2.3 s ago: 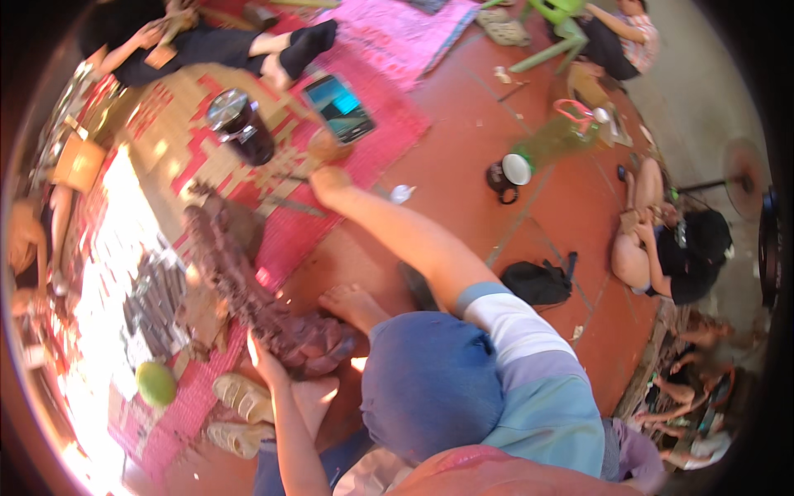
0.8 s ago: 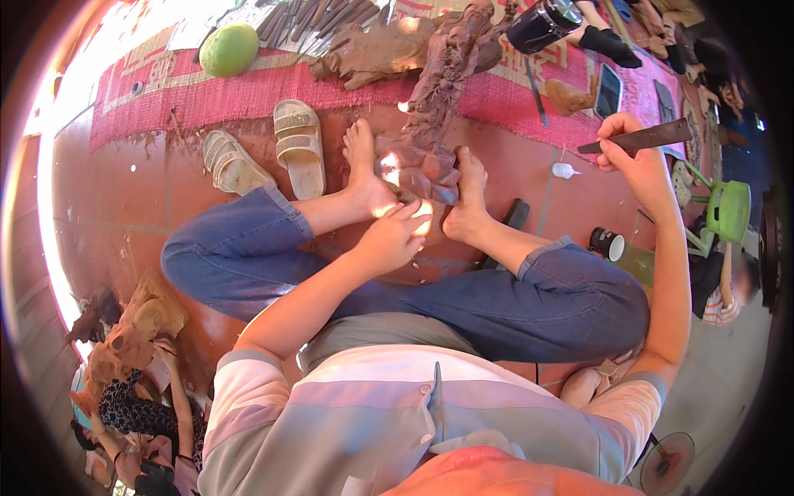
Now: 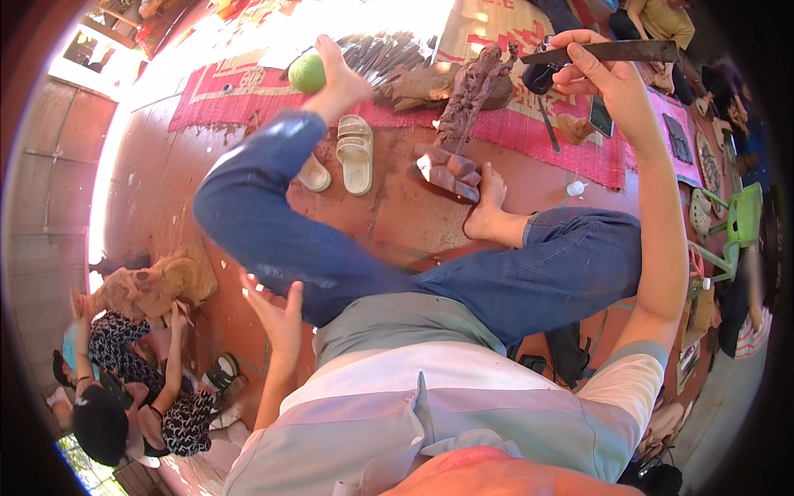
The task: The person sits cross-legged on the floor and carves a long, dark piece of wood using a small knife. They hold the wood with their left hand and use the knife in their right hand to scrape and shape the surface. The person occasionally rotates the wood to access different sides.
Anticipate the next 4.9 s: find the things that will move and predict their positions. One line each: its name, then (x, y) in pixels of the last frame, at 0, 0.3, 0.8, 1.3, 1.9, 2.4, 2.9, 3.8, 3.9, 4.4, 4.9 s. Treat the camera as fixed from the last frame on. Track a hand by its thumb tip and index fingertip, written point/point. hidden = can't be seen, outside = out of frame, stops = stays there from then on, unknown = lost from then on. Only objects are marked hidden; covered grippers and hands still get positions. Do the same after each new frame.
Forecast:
dark carved wooden statue: (462, 122) (462, 122) (462, 122) (458, 126) (462, 117) (448, 111) (441, 129) (443, 99) stops
flat steel carving knife: (602, 52) (594, 54) (632, 130) (638, 173) (556, 221) (533, 195) (503, 196) (438, 218) (446, 198) (488, 161) (468, 157)
left hand: (295, 285)/(251, 270) (323, 312)/(309, 320) (458, 294)/(464, 281) (422, 144)/(412, 132) (438, 138)/(437, 140) (442, 131)/(417, 120) (436, 142)/(407, 132) (419, 190)/(430, 192) (423, 182)/(432, 182) (439, 204)/(442, 188) (457, 220)/(463, 172)
right hand: (570, 43)/(553, 43) (566, 52)/(548, 48) (613, 119)/(598, 112) (627, 162)/(615, 162) (539, 203)/(539, 205) (511, 183)/(513, 183) (486, 193)/(476, 187) (440, 214)/(430, 216) (445, 204)/(450, 183) (465, 160)/(468, 153) (446, 164)/(448, 157)

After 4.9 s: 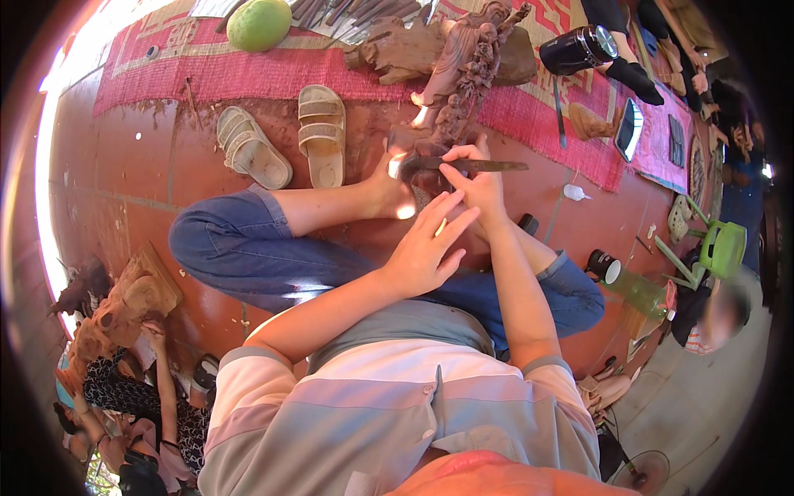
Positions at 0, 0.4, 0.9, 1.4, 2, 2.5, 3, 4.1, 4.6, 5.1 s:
flat steel carving knife: (474, 165) (467, 159) (457, 175) (474, 143) (458, 144) (451, 151) (461, 151) (464, 152) (444, 168) (466, 160)
left hand: (456, 253)/(475, 211) (475, 249)/(479, 183) (464, 248)/(465, 186) (473, 231)/(475, 167) (450, 221)/(459, 163) (448, 231)/(452, 170) (454, 224)/(460, 162) (453, 229)/(460, 164) (455, 247)/(458, 184) (462, 237)/(472, 174)
right hand: (444, 169)/(448, 161) (438, 164)/(437, 161) (429, 175)/(429, 171) (437, 154)/(434, 156) (429, 153)/(431, 153) (429, 155)/(425, 158) (430, 155)/(428, 163) (424, 164)/(424, 161) (426, 177)/(429, 172) (428, 171)/(429, 162)

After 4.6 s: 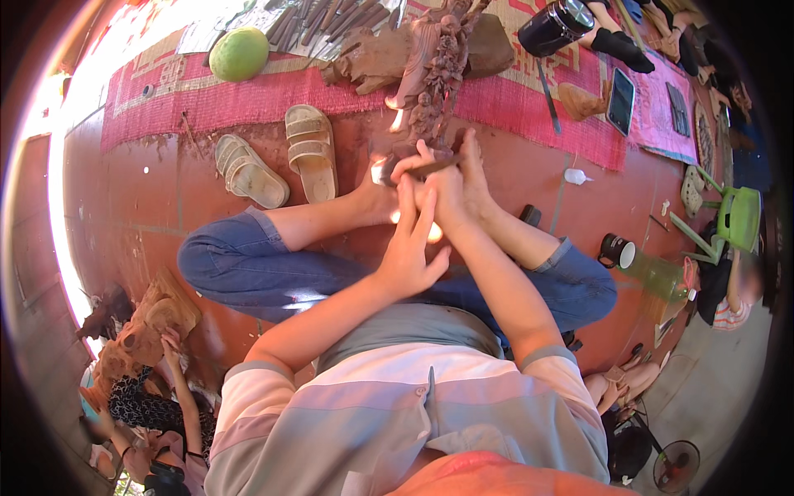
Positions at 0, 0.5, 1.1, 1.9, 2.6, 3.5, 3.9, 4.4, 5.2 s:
flat steel carving knife: (429, 167) (451, 157) (450, 162) (446, 173) (433, 175) (453, 168) (460, 154) (456, 152) (441, 166)
left hand: (447, 245)/(438, 182) (454, 235)/(453, 170) (453, 241)/(456, 183) (450, 249)/(459, 193) (433, 249)/(451, 200) (447, 240)/(462, 193) (460, 239)/(465, 183) (463, 231)/(465, 171) (457, 240)/(459, 190)
right hand: (412, 179)/(415, 174) (413, 173)/(414, 163) (413, 174)/(415, 165) (417, 173)/(416, 175) (416, 172)/(414, 169) (424, 171)/(414, 165) (425, 158)/(426, 155) (417, 171)/(420, 162) (411, 170)/(410, 169)

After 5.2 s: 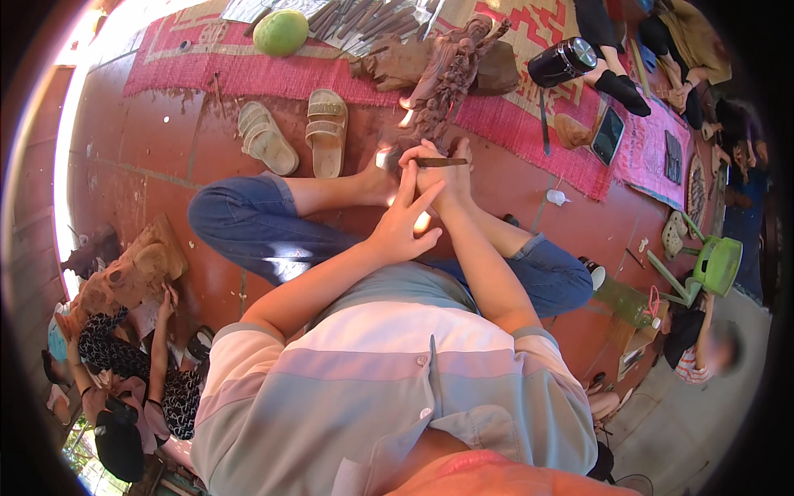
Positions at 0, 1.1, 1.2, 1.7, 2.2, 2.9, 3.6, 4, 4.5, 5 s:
flat steel carving knife: (435, 162) (443, 152) (447, 148) (420, 153) (443, 145) (444, 153) (439, 162) (435, 166) (450, 161) (442, 166)
left hand: (438, 226)/(447, 182) (441, 216)/(450, 173) (442, 214)/(450, 169) (432, 218)/(430, 173) (426, 204)/(438, 157) (435, 209)/(446, 164) (440, 222)/(454, 182) (440, 226)/(455, 189) unknown

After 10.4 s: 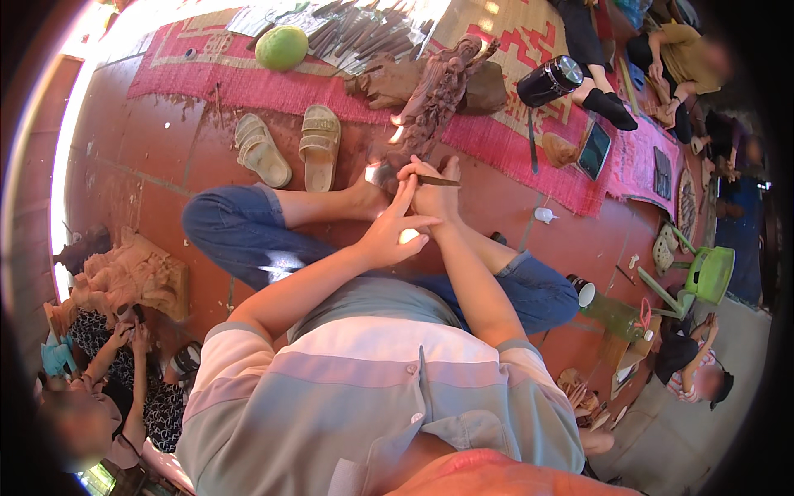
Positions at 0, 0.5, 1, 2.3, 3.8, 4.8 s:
flat steel carving knife: (432, 180) (440, 172) (429, 181) (425, 175) (424, 226) (403, 215)
left hand: (423, 240)/(440, 222) (432, 239)/(450, 214) (430, 240)/(446, 215) (423, 243)/(438, 211) (367, 220)/(372, 212) (378, 195)/(385, 185)
right hand: (408, 174)/(407, 179) (411, 176)/(410, 181) (415, 176)/(411, 179) (401, 179)/(402, 180) (399, 207)/(407, 205) (383, 202)/(389, 200)

